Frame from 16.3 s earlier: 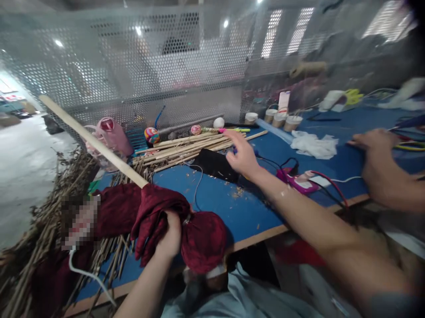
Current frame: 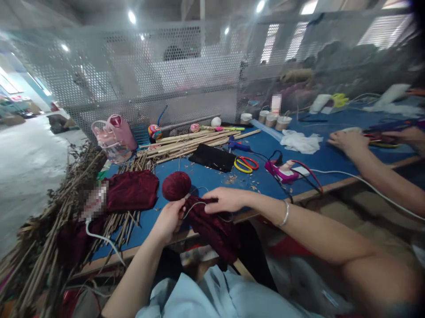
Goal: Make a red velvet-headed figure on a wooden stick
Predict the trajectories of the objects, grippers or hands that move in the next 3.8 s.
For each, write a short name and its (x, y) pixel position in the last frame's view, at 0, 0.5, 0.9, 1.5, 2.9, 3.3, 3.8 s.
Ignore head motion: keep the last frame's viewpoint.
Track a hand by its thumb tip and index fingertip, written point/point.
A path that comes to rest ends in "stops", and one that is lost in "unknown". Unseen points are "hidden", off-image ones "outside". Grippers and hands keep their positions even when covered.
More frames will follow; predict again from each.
red velvet-headed figure on a wooden stick: (203, 216) (197, 215) (196, 207) (194, 209) (197, 201) stops
thin silver wire: (195, 204) (190, 205) (186, 197) (181, 170) (185, 168) (179, 165) (174, 173)
left hand: (186, 199)/(182, 211) (182, 199)/(180, 207) (181, 195)/(184, 200) (178, 191)/(175, 202) (193, 154)/(191, 161) (180, 148)/(179, 152) (153, 158)/(154, 164)
right hand: (202, 212)/(204, 211) (185, 207)/(182, 198) (187, 187)/(187, 194) (183, 141)/(181, 147) (178, 174)/(187, 182) (186, 168)/(186, 168) (183, 170)/(181, 176)

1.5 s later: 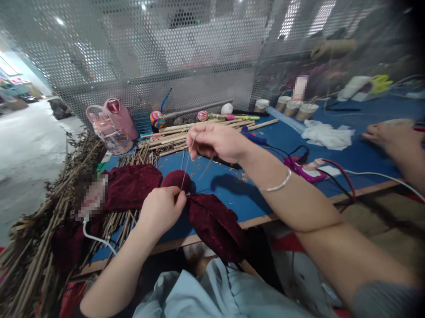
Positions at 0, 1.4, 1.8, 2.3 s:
red velvet-headed figure on a wooden stick: (203, 214) (206, 205) (202, 205) (202, 205)
left hand: (184, 192)/(180, 204) (202, 149)/(199, 156) (187, 142)/(186, 146) (154, 153)/(156, 160)
right hand: (192, 133)/(190, 141) (184, 172)/(194, 181) (194, 165)/(193, 165) (190, 168)/(188, 174)

